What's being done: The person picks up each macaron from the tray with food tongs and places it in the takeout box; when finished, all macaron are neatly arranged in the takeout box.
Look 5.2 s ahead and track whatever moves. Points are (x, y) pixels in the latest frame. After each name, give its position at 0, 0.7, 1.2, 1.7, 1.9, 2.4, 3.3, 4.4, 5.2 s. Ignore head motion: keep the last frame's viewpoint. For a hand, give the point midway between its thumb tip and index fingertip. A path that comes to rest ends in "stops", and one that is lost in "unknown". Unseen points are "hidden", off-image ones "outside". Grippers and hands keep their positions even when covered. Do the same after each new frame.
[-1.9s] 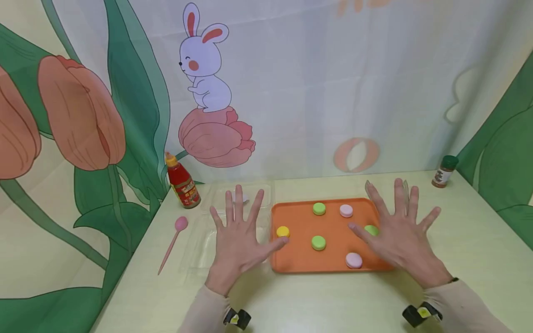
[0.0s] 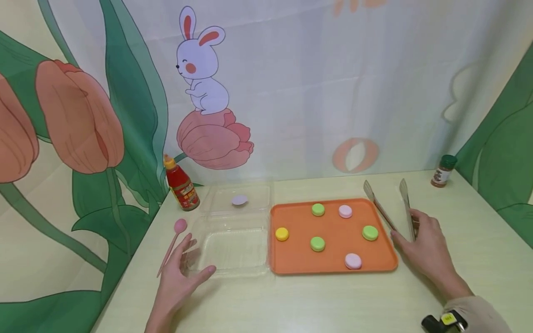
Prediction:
metal food tongs: (397, 217) (402, 215) (407, 208) (405, 201) (400, 199) (391, 203) (379, 221) (378, 221) (370, 216)
pink macaron: (345, 212) (345, 212) (345, 212) (345, 212) (345, 212) (345, 212) (345, 212) (346, 209) (339, 199)
right hand: (392, 217) (401, 218) (406, 216) (400, 209) (399, 207) (391, 214) (377, 228) (377, 229) (372, 224)

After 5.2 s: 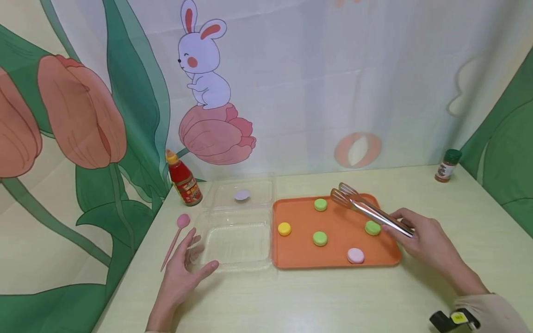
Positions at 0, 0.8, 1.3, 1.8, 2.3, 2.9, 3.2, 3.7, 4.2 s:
metal food tongs: (373, 211) (314, 206) (267, 212) (245, 225) (240, 232) (240, 235) (242, 233) (246, 216) (262, 197)
pink macaron: (341, 194) (283, 193) (237, 204) (218, 224) (218, 233) (218, 237) stops
right hand: (375, 219) (324, 215) (281, 219) (261, 228) (254, 235) (254, 236) (256, 234) (264, 220) (279, 209)

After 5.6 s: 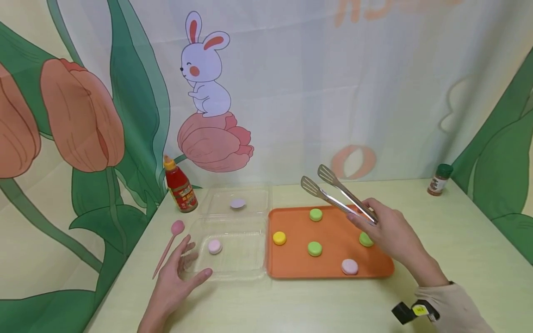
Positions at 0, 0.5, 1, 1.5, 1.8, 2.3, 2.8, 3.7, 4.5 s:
metal food tongs: (341, 197) (342, 211) (342, 220) (341, 222) (341, 221) (338, 214) (320, 209) (263, 234) (256, 240)
green macaron: (316, 215) (316, 215) (316, 215) (316, 214) (317, 213) (312, 202) (290, 196) (236, 229) (233, 240)
right hand: (346, 210) (345, 222) (347, 231) (346, 231) (345, 230) (344, 226) (327, 224) (279, 240) (270, 246)

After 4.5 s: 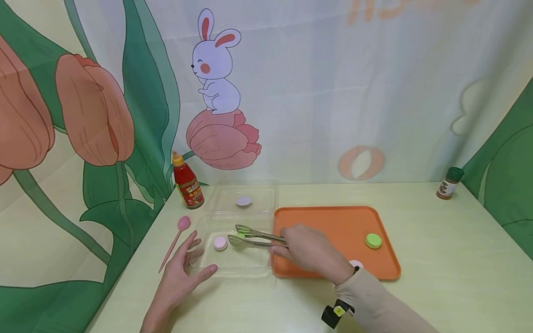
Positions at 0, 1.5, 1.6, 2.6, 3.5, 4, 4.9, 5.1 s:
metal food tongs: (262, 239) (312, 201) (329, 201) (388, 257) (395, 270) (404, 271) (366, 243) (346, 234)
pink macaron: (356, 265) (356, 265) (356, 265) (356, 265) (356, 265) (363, 259) (328, 227) (309, 220)
right hand: (277, 245) (327, 223) (339, 222) (396, 272) (400, 278) (409, 278) (378, 254) (361, 246)

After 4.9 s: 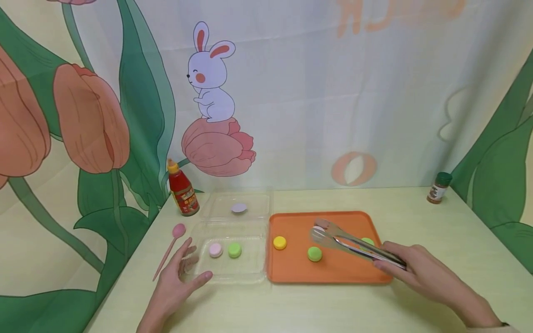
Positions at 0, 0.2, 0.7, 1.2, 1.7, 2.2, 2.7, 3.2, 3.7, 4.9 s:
metal food tongs: (359, 246) (339, 238) (299, 232) (282, 236) (273, 237) (270, 238) (271, 238) (278, 230) (307, 211) (350, 259)
pink macaron: (321, 230) (302, 224) (265, 225) (251, 237) (249, 244) stops
right hand: (371, 257) (353, 249) (316, 240) (300, 241) (287, 240) (282, 240) (283, 240) (295, 237) (324, 225) (357, 266)

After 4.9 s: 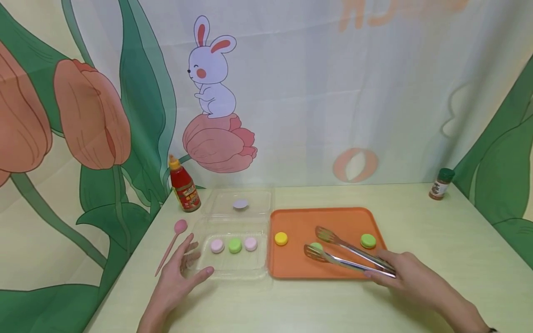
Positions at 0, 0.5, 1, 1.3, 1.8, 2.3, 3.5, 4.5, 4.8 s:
metal food tongs: (351, 255) (351, 258) (350, 255) (338, 244) (294, 241) (260, 247) (237, 260) (273, 225) (309, 221)
green macaron: (316, 249) (316, 248) (315, 243) (303, 231) (260, 233) (230, 244) (214, 263) stops
right hand: (358, 262) (359, 267) (358, 263) (350, 253) (313, 247) (280, 250) (256, 260) (293, 239) (322, 236)

